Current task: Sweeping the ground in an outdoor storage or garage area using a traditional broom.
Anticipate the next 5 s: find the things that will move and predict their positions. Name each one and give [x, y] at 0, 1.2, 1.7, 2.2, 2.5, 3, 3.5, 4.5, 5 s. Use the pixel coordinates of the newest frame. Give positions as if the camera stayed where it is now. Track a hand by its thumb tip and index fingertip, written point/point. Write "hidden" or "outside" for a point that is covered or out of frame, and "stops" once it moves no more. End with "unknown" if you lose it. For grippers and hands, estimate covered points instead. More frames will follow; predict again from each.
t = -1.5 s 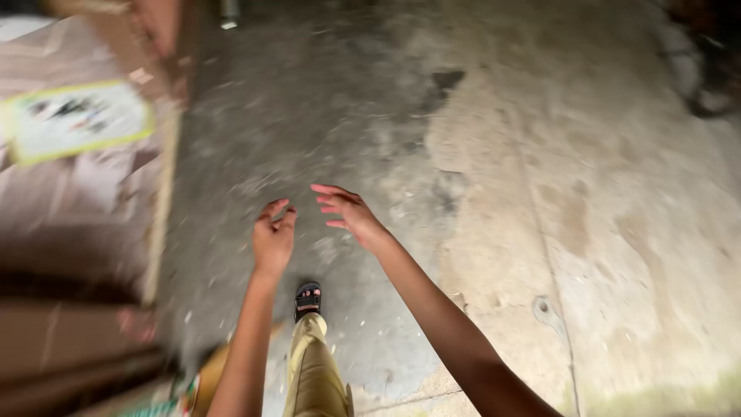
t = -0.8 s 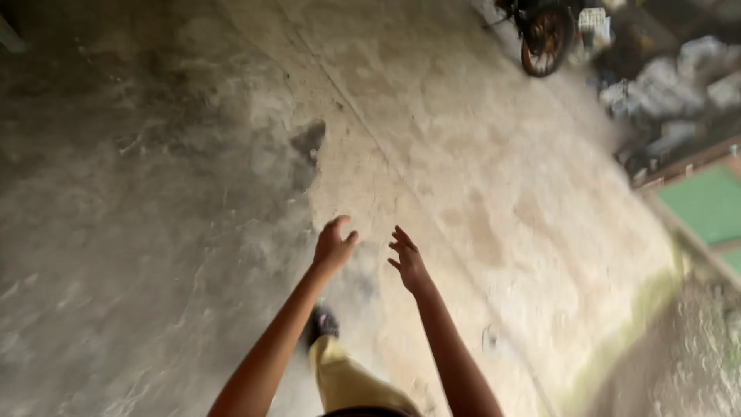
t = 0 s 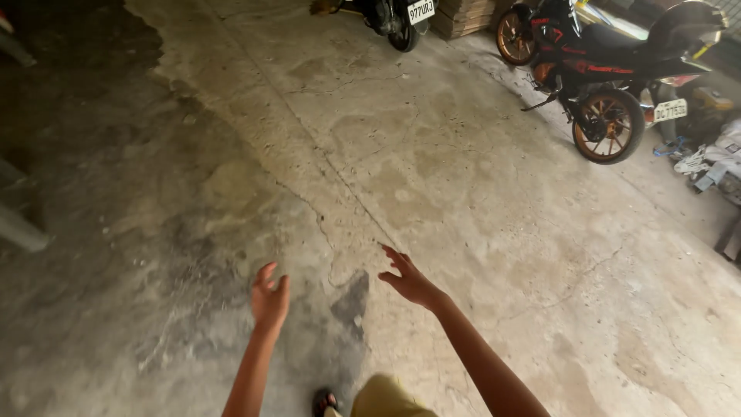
straw broom with wooden handle: [323, 7] [323, 7] [323, 7] [323, 7] [323, 7] [323, 7] [323, 7] [331, 18] [305, 13]
left hand: [288, 276]/[275, 263] [279, 18]/[275, 19] outside outside outside outside outside [323, 16]/[323, 12] [314, 12]/[311, 7]
right hand: [380, 276]/[384, 246] [337, 23]/[340, 24] [366, 4]/[370, 9] outside outside outside outside [338, 19]/[339, 20] [314, 16]/[311, 15]

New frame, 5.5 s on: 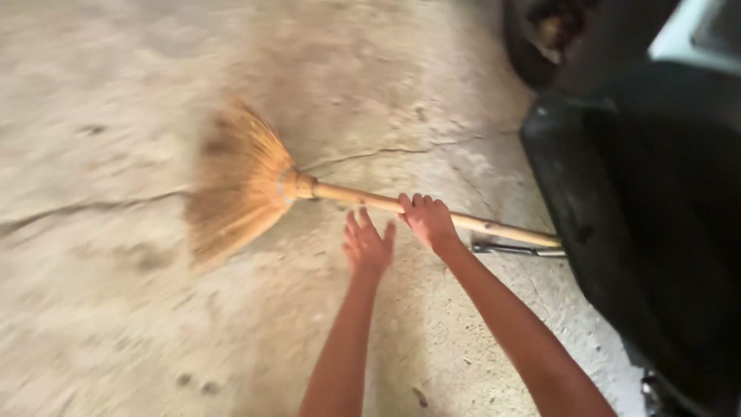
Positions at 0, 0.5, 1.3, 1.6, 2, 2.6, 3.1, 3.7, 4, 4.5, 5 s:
straw broom with wooden handle: [318, 190] outside hidden hidden hidden outside outside outside outside outside outside
left hand: [392, 226]/[359, 208] [14, 245]/[79, 250] unknown
right hand: [402, 214]/[406, 203] outside unknown

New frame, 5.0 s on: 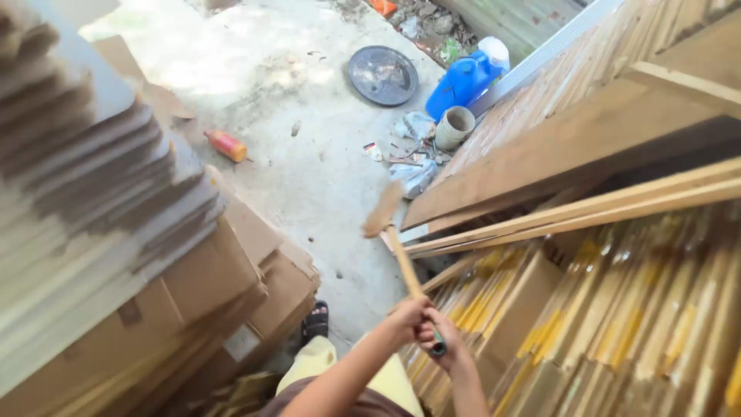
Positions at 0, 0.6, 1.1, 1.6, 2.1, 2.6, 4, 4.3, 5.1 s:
straw broom with wooden handle: [393, 235] [355, 152] [386, 107] [259, 55] [147, 6] outside outside outside outside
left hand: [431, 300]/[431, 303] [401, 199]/[395, 206] [400, 130]/[393, 136] [281, 68]/[286, 71] [205, 7]/[211, 6] outside outside outside outside
right hand: [423, 309]/[427, 319] [395, 199]/[402, 202] [396, 127]/[394, 129] [275, 58]/[272, 58] [213, 5]/[216, 5] outside outside outside outside

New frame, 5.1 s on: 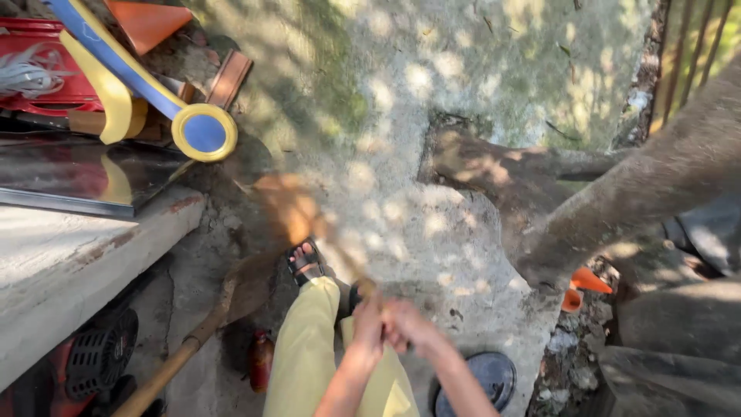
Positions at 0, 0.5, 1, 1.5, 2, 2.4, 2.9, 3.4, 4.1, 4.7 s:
straw broom with wooden handle: [315, 229] [269, 226] [356, 31] outside outside [168, 40] [433, 76] outside outside outside
left hand: [376, 290]/[389, 302] [360, 323]/[369, 323] [411, 185]/[419, 194] [387, 130]/[395, 140] [321, 85]/[335, 96] [310, 125]/[310, 137] [418, 166]/[417, 182] [362, 48]/[363, 65] outside outside
right hand: [384, 315]/[387, 322] [380, 356]/[382, 320] [416, 226]/[415, 209] [394, 150]/[387, 152] [313, 100]/[319, 106] [315, 126]/[315, 132] [386, 173]/[381, 181] [347, 75]/[337, 71] outside outside

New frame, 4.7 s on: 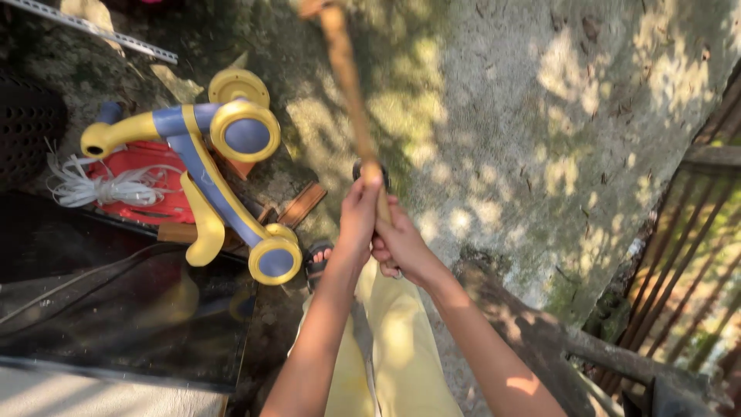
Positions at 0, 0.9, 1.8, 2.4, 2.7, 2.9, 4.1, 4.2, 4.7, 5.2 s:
straw broom with wooden handle: [342, 58] outside outside outside outside outside outside outside outside outside
left hand: [375, 180]/[380, 178] [397, 14]/[405, 30] outside outside outside outside outside outside outside outside
right hand: [377, 209]/[381, 214] [424, 4]/[415, 18] outside outside outside outside outside outside outside outside

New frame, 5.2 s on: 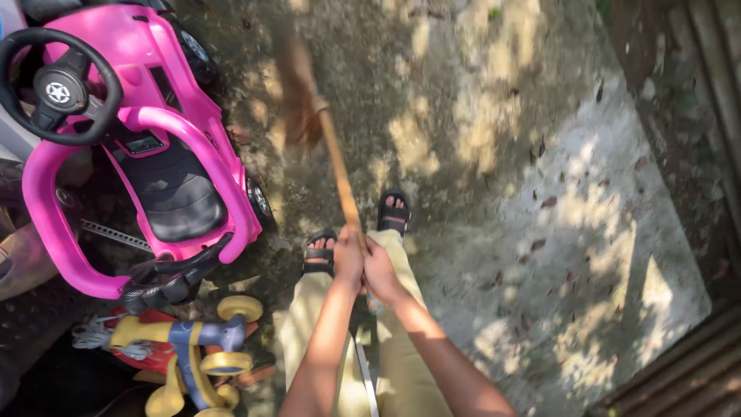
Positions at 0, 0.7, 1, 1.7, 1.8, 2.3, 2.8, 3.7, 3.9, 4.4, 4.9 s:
straw broom with wooden handle: [323, 116] [279, 101] [239, 131] [288, 76] [288, 45] outside outside outside outside outside outside
pink ride-on toy car: [139, 151] [139, 151] [143, 146] [166, 166] [174, 167] stops
left hand: [351, 233]/[357, 234] [251, 186]/[197, 189] [238, 185]/[225, 192] [258, 212]/[246, 217] [272, 208]/[257, 214] outside/[189, 15] outside [405, 19]/[413, 29] outside outside outside
right hand: [355, 246]/[347, 245] [366, 230]/[360, 231] [344, 202]/[347, 209] [375, 171]/[370, 162] [366, 183]/[369, 165] [176, 7]/[170, 13] outside [422, 4]/[417, 16] outside outside outside

